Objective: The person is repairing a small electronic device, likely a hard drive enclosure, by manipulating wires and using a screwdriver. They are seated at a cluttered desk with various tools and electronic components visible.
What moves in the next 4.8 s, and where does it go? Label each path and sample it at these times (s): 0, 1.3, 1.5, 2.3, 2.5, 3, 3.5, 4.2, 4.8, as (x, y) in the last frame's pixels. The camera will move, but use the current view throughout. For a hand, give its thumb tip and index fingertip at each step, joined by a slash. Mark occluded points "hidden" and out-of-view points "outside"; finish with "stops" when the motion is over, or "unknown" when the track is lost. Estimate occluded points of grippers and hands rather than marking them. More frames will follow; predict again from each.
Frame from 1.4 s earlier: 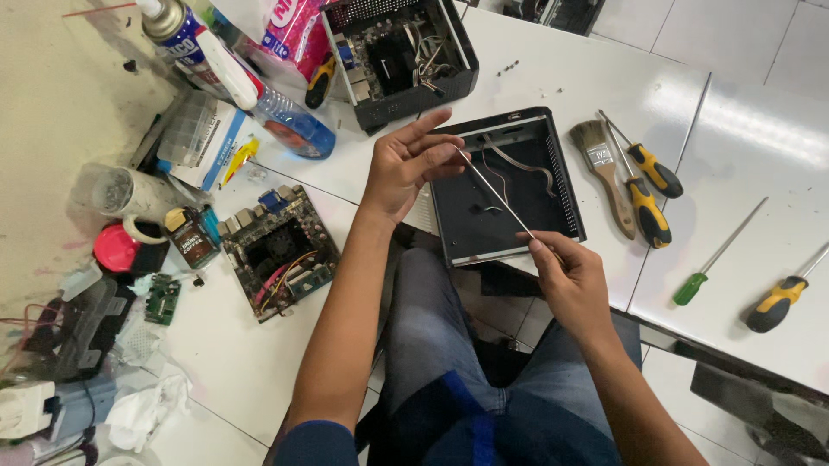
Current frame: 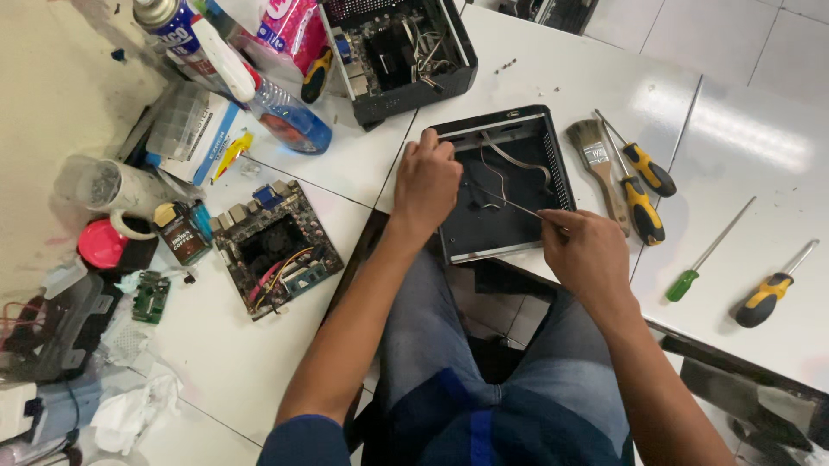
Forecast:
black enclosure with loose wires: (501, 184) (498, 182) (497, 182) (493, 180) (494, 181) (498, 183) (499, 184) (514, 169) (514, 166)
long thin screwdriver: (531, 214) (534, 218) (536, 218) (532, 219) (530, 218) (525, 210) (505, 198) (501, 192) (502, 189)
left hand: (455, 172)/(453, 174) (462, 177)/(458, 180) (461, 173)/(457, 181) (455, 177)/(458, 177) (454, 178)/(454, 180) (432, 139)/(430, 120) (435, 136)/(433, 120) (439, 131)/(438, 120) (441, 128)/(439, 116)
right hand: (540, 222)/(539, 215) (548, 229)/(543, 218) (548, 228)/(542, 219) (550, 227)/(538, 221) (548, 229)/(540, 222) (541, 222)/(533, 212) (514, 208)/(507, 202) (506, 201)/(497, 198) (508, 197)/(501, 196)

